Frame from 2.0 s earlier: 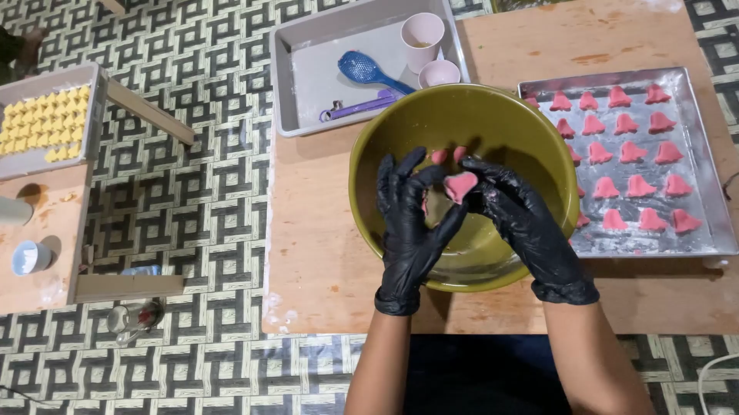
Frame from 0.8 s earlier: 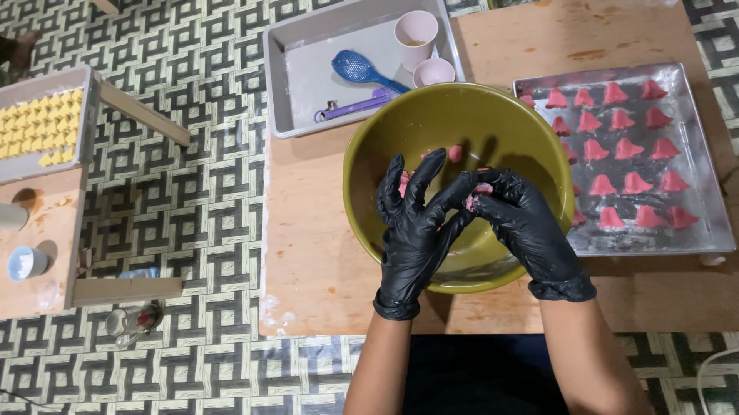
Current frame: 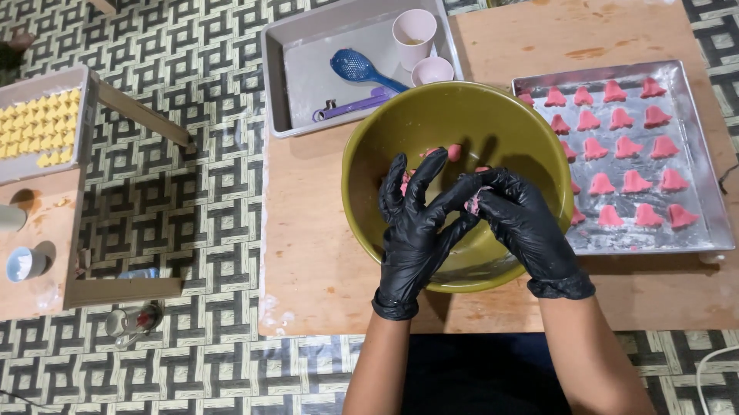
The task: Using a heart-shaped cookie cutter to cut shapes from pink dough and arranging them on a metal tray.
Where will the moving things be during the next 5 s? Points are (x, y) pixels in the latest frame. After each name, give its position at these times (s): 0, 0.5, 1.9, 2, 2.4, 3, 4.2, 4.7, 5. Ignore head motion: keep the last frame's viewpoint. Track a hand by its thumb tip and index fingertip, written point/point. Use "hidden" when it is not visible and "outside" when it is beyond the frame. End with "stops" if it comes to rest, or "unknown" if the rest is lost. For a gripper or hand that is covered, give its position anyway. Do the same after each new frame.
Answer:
small metal cookie cutter: (473, 202) (473, 198) (449, 187) (422, 179) (365, 168) (372, 165) stops
pink bell-shaped dough piece: (475, 203) (474, 198) (470, 182) (471, 186) (461, 184) (624, 184) (589, 232) (598, 239) hidden
left hand: (479, 208)/(478, 176) (475, 208)/(473, 176) (461, 209)/(436, 165) (434, 196)/(403, 160) (389, 187)/(360, 157) (382, 180)/(367, 152) (382, 183)/(366, 153) (385, 182)/(367, 153) (387, 171)/(353, 148)
right hand: (484, 197)/(480, 179) (488, 194)/(482, 176) (482, 188)/(471, 165) (476, 192)/(473, 169) (461, 190)/(462, 169) (621, 190)/(633, 171) (607, 235)/(611, 226) (652, 183)/(667, 158) (457, 145)/(468, 139)

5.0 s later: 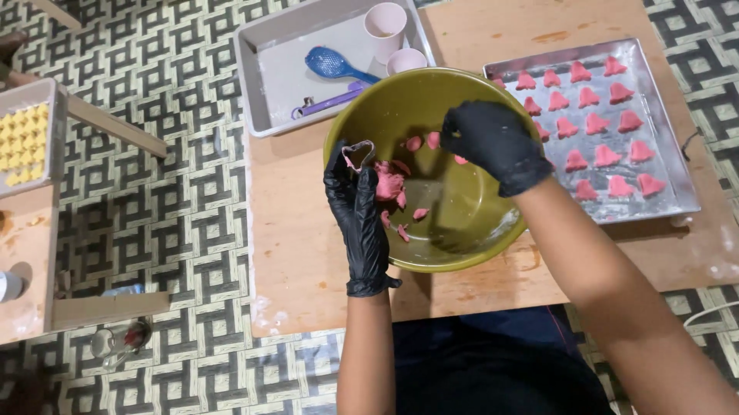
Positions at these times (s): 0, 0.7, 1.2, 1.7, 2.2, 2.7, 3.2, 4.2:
pink dough lump: (461, 159) (408, 131) (410, 109) (414, 111) (418, 119) (415, 125) (418, 118) (430, 100)
left hand: (372, 163)/(336, 143) (362, 175)/(348, 145) (360, 171)/(349, 143) (361, 171)/(347, 145) (357, 172)/(346, 144) (360, 172)/(347, 146) stops
right hand: (436, 136)/(446, 130) (409, 135)/(406, 127) (408, 111)/(397, 105) (405, 114)/(401, 101) (413, 116)/(405, 114) (415, 136)/(405, 121) (418, 114)/(412, 115) (414, 117)/(416, 96)

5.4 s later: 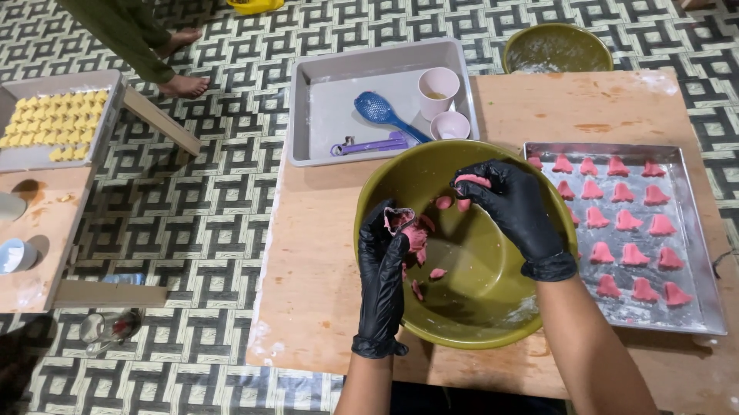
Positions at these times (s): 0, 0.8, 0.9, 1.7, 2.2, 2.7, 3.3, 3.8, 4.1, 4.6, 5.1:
small metal cookie cutter: (398, 219) (398, 220) (397, 220) (398, 220) (397, 220) (395, 221) (395, 223) (395, 222) (395, 221) (401, 218) (447, 213)
pink dough lump: (472, 181) (469, 186) (465, 184) (485, 166) (480, 160) (480, 165) (496, 165) (490, 171) (495, 162) (477, 164) (471, 197)
left hand: (403, 238)/(393, 206) (403, 239)/(391, 206) (401, 238)/(391, 208) (402, 240)/(392, 208) (402, 238)/(391, 205) (401, 240)/(391, 206) (398, 240)/(390, 209) (399, 241)/(391, 211) (399, 240)/(390, 208) (404, 236)/(394, 206) (462, 248)/(430, 194)
right hand: (456, 191)/(456, 182) (454, 190)/(455, 186) (459, 184)/(459, 181) (482, 161)/(479, 156) (471, 161)/(476, 144) (495, 162)/(475, 157) (483, 164)/(488, 157) (501, 162)/(488, 167) (480, 164)/(486, 154) (460, 178)/(470, 154) (513, 195)/(480, 179)

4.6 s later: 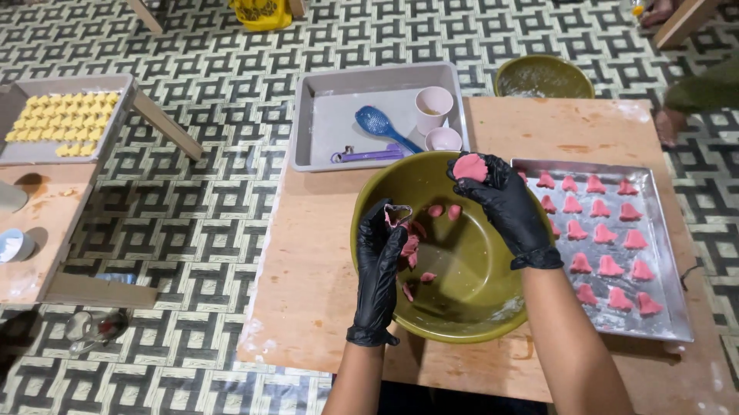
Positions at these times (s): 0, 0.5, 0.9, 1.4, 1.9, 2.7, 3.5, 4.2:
small metal cookie cutter: (398, 216) (442, 211) (452, 231) (455, 226) stops
pink dough lump: (470, 168) (464, 200) (457, 226) stops
left hand: (401, 233)/(392, 204) (456, 243)/(426, 192) (467, 246)/(451, 205) (465, 244)/(440, 202) (459, 241)/(437, 205) (458, 232)/(442, 203) stops
right hand: (454, 181)/(463, 158) (503, 198)/(473, 183) (487, 225)/(470, 216) (498, 222)/(474, 212) (497, 221)/(470, 209) (494, 222)/(460, 207) (497, 222)/(477, 207) (482, 221)/(475, 207)

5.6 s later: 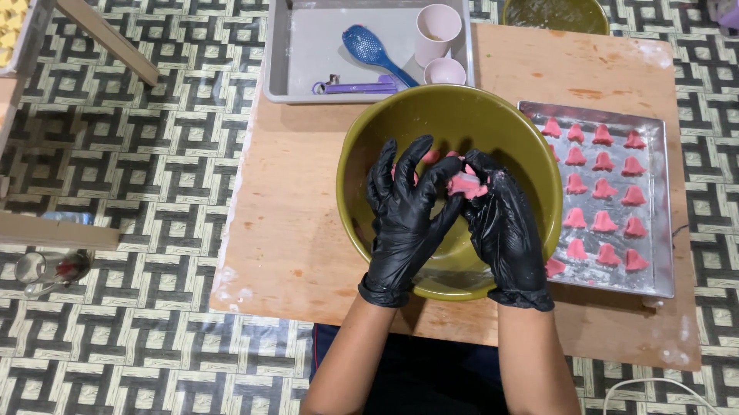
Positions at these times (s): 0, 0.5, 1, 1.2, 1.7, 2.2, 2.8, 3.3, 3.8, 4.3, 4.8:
small metal cookie cutter: (466, 182) (467, 181) (466, 179) (465, 180) (464, 185) (454, 173) (432, 166) (460, 176) (469, 181) (474, 190) (446, 168)
pink dough lump: (466, 184) (468, 186) (467, 181) (466, 182) (466, 187) (455, 172) (432, 165) (461, 175) (471, 179) (479, 185) (446, 167)
left hand: (462, 192)/(460, 159) (457, 195)/(457, 156) (454, 187)/(460, 157) (454, 187)/(462, 157) (456, 192)/(462, 160) (459, 190)/(441, 152) (431, 177)/(410, 142) (463, 187)/(451, 152) (462, 196)/(463, 161) (472, 202)/(474, 169) (450, 184)/(428, 146)
right hand: (502, 175)/(484, 156) (502, 176)/(491, 156) (501, 170)/(488, 153) (489, 182)/(478, 150) (496, 174)/(477, 156) (501, 173)/(482, 156) (423, 227)/(422, 209) (469, 190)/(475, 152) (464, 199)/(464, 169) (484, 187)/(479, 172) (477, 185)/(476, 170)

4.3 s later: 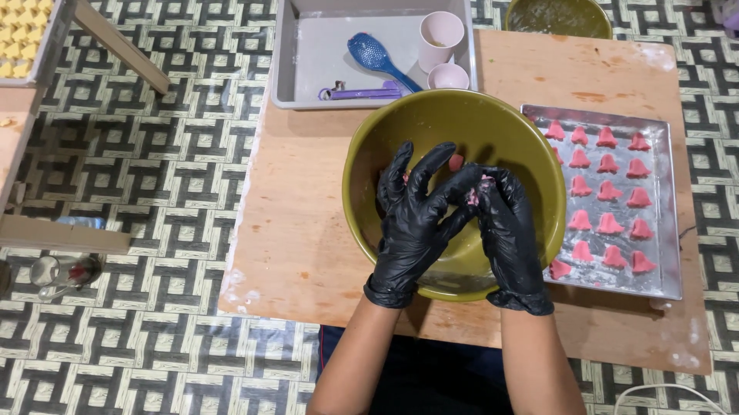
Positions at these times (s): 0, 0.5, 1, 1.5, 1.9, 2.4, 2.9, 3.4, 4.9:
small metal cookie cutter: (477, 191) (449, 169) (480, 192) (482, 195) (480, 195) (475, 188) (476, 192) (474, 191) (448, 174)
pink dough lump: (482, 187) (449, 168) (486, 187) (488, 190) (486, 190) (482, 183) (486, 187) (478, 189) (476, 173)
left hand: (475, 203)/(476, 170) (453, 185)/(430, 148) (474, 199)/(479, 169) (476, 205)/(480, 172) (474, 206)/(478, 172) (469, 199)/(473, 163) (474, 202)/(481, 172) (473, 202)/(478, 169) (454, 192)/(432, 154)
right hand: (486, 189)/(481, 174) (479, 187)/(479, 172) (483, 191)/(483, 173) (484, 191)/(486, 177) (486, 190)/(482, 181) (475, 188)/(474, 164) (479, 188)/(476, 163) (486, 184)/(475, 162) (492, 182)/(487, 156)

